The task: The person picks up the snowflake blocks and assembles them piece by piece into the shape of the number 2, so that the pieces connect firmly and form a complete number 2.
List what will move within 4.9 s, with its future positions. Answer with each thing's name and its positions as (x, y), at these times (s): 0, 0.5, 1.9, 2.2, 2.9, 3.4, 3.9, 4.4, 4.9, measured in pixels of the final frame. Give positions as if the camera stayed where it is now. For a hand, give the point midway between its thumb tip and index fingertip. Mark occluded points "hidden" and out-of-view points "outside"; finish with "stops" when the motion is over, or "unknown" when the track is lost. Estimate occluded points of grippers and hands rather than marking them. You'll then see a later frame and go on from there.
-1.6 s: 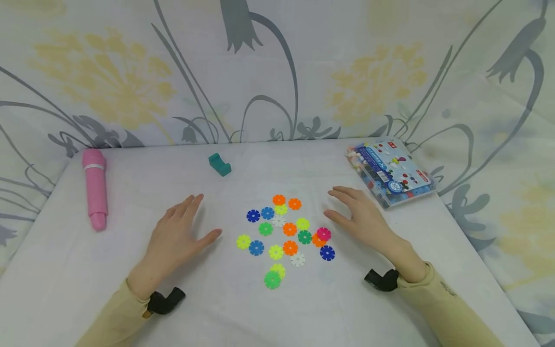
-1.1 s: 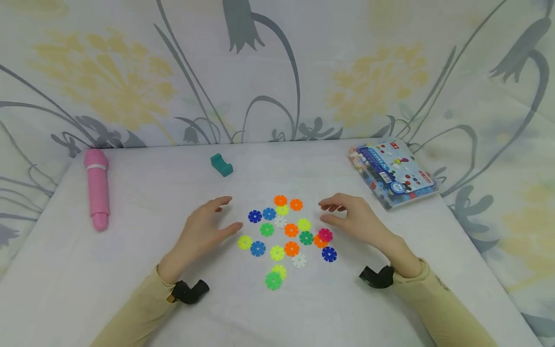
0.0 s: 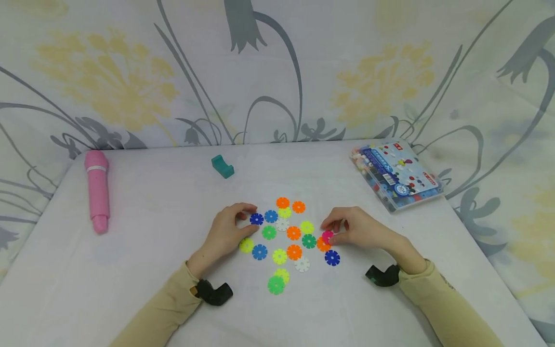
pink snowflake block: (328, 236) (329, 236) (279, 202) (276, 204) (276, 207) stops
right hand: (326, 235) (327, 238) (285, 202) (284, 204) (282, 205) (280, 206) stops

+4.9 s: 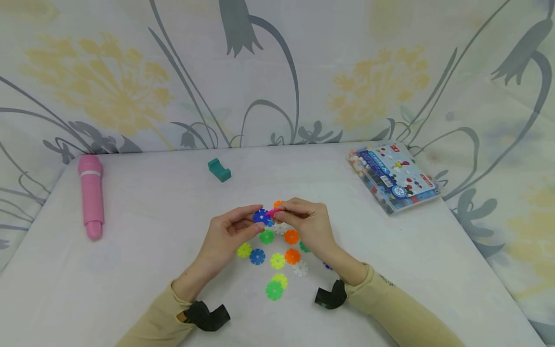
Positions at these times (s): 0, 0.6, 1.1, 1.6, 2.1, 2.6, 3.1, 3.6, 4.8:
pink snowflake block: (273, 212) (272, 210) (267, 208) stops
white snowflake block: (279, 229) (279, 229) (279, 229) (279, 229) (279, 229) (279, 229) (282, 228) (282, 228) (278, 208)
right hand: (277, 213) (276, 210) (280, 206) (281, 214) (280, 225) (279, 228) (279, 230) (280, 229) (284, 204)

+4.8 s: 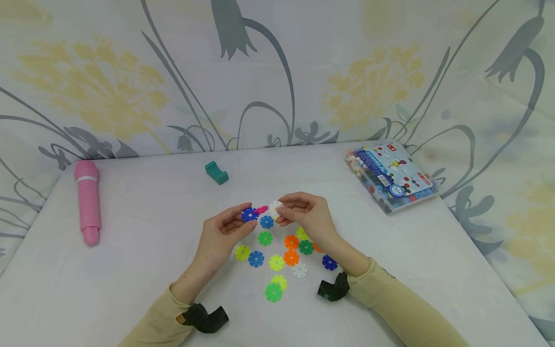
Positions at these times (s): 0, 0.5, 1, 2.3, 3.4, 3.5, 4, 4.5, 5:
dark blue snowflake block: (250, 215) (252, 216) (251, 217) (252, 220) (252, 224) (251, 224) (241, 229) stops
pink snowflake block: (262, 209) (265, 213) (265, 213) (265, 215) (263, 216) (261, 217) (252, 224) stops
white snowflake block: (275, 209) (275, 211) (274, 209) (273, 211) (272, 209) (270, 211) (263, 220) stops
right hand: (282, 206) (281, 205) (279, 206) (277, 209) (275, 209) (274, 211) (270, 218) (270, 222) (287, 200)

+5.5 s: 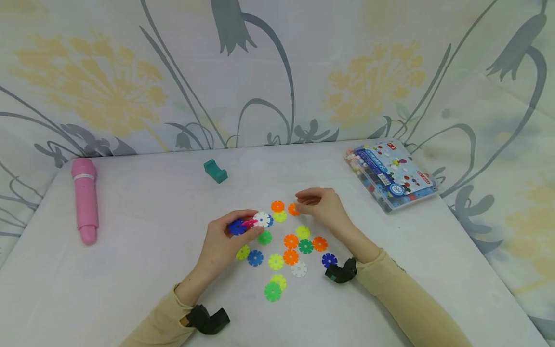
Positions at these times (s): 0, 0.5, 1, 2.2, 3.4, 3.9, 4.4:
orange snowflake block: (294, 209) (294, 208) (295, 209) (274, 212) (270, 218) stops
right hand: (298, 201) (298, 208) (299, 210) (281, 214) (277, 220) (276, 222) (276, 225)

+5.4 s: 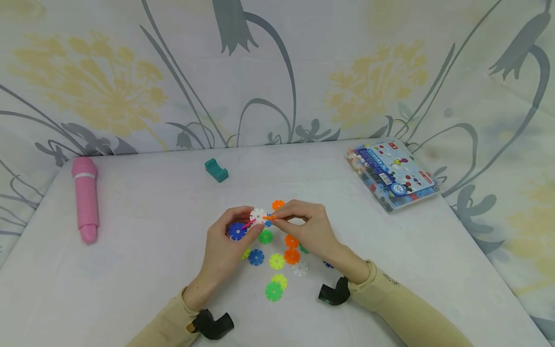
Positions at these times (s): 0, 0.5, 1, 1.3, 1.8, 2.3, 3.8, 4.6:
dark blue snowflake block: (237, 231) (236, 232) (234, 231) (232, 229) (228, 226) (227, 226) (231, 228) (234, 231)
pink snowflake block: (248, 224) (247, 225) (246, 224) (242, 222) (237, 218) (236, 217) (242, 221) (246, 225)
white snowflake block: (258, 216) (257, 217) (255, 215) (251, 213) (247, 209) (246, 209) (252, 212) (256, 217)
orange snowflake block: (270, 218) (268, 218) (267, 216) (264, 214) (260, 209) (259, 208) (265, 213) (267, 217)
orange snowflake block: (291, 241) (291, 241) (291, 241) (291, 241) (291, 241) (291, 240) (279, 218) (280, 220)
left hand: (262, 218) (263, 218) (260, 215) (257, 213) (253, 210) (251, 210) (257, 214) (261, 218)
right hand: (274, 221) (274, 221) (277, 219) (279, 216) (287, 230) (289, 239) (283, 212) (283, 214)

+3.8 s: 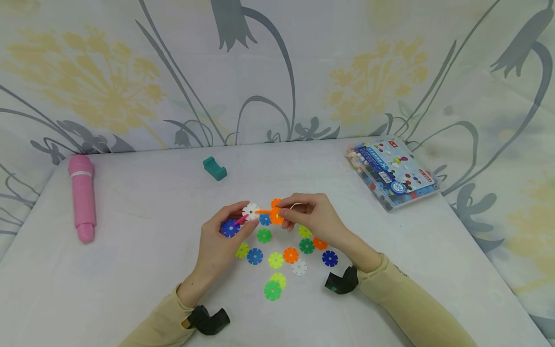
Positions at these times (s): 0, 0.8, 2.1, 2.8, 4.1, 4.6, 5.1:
white snowflake block: (251, 211) (255, 216) (248, 210) (237, 207) stops
orange snowflake block: (264, 212) (266, 216) (260, 210) (249, 206) stops
orange snowflake block: (277, 217) (279, 219) (273, 210) (262, 205) stops
yellow snowflake block: (276, 260) (276, 260) (276, 260) (276, 260) (276, 260) (271, 226) (279, 205)
left hand: (256, 213) (259, 217) (255, 210) (246, 205) stops
right hand: (282, 211) (282, 213) (278, 209) (272, 225) (276, 262) (277, 228) (285, 207)

